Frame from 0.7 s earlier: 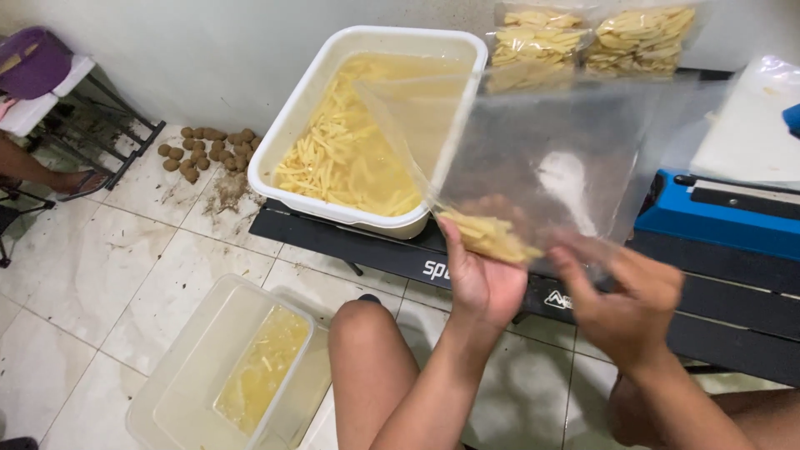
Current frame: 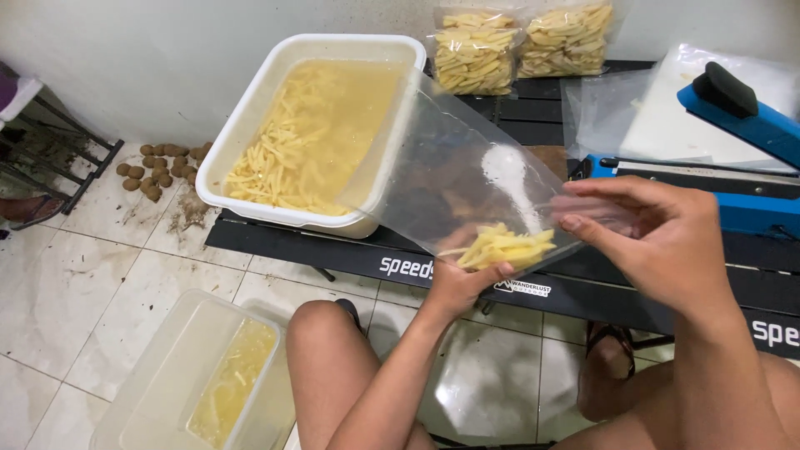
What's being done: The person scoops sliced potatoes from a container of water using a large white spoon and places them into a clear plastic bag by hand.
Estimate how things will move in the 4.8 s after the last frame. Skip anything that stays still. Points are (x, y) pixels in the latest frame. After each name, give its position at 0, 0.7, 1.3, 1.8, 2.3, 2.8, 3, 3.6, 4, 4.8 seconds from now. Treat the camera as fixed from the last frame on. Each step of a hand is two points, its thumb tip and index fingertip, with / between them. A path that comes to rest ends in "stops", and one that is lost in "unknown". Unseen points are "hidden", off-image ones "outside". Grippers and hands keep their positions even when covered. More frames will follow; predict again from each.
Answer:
clear plastic bag with a handful of potato strips: (469, 194) (465, 191) (483, 165) (448, 122) (386, 90) (383, 78) (386, 75) (390, 75) (396, 74) (413, 100)
left hand: (511, 268)/(499, 231) (466, 229)/(477, 211) (460, 205)/(470, 198) (402, 179)/(412, 163) (385, 179)/(406, 147) (395, 179)/(416, 147) (394, 178)/(415, 147) (414, 185)/(434, 156) stops
right hand: (561, 221)/(564, 197) (516, 210)/(508, 205) (473, 235)/(496, 205) (446, 175)/(462, 133) (408, 124)/(419, 85) (401, 103)/(419, 66) (403, 97)/(425, 62) (412, 99)/(430, 61) (418, 100)/(446, 64) (413, 142)/(438, 108)

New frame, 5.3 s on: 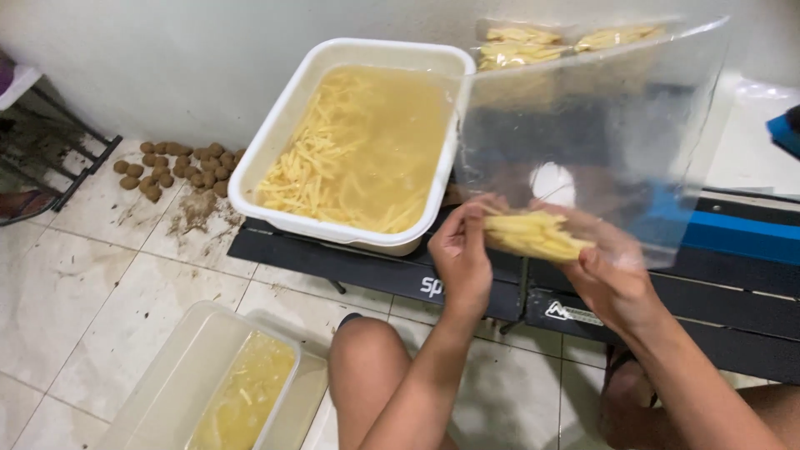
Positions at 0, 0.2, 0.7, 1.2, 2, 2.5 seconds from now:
clear plastic bag with a handful of potato strips: (575, 162) (583, 187) (576, 229) (588, 242) (609, 251) (596, 245)
left hand: (476, 205)/(495, 206) (470, 213)/(492, 213) (500, 241)/(510, 237) (535, 253)/(520, 246) (561, 249)/(555, 246) (549, 239)/(530, 220)
right hand: (580, 256)/(544, 211) (616, 276)/(602, 230) (593, 255)/(603, 245) (610, 253)/(630, 234) (655, 233)/(658, 230) (641, 264)/(647, 260)

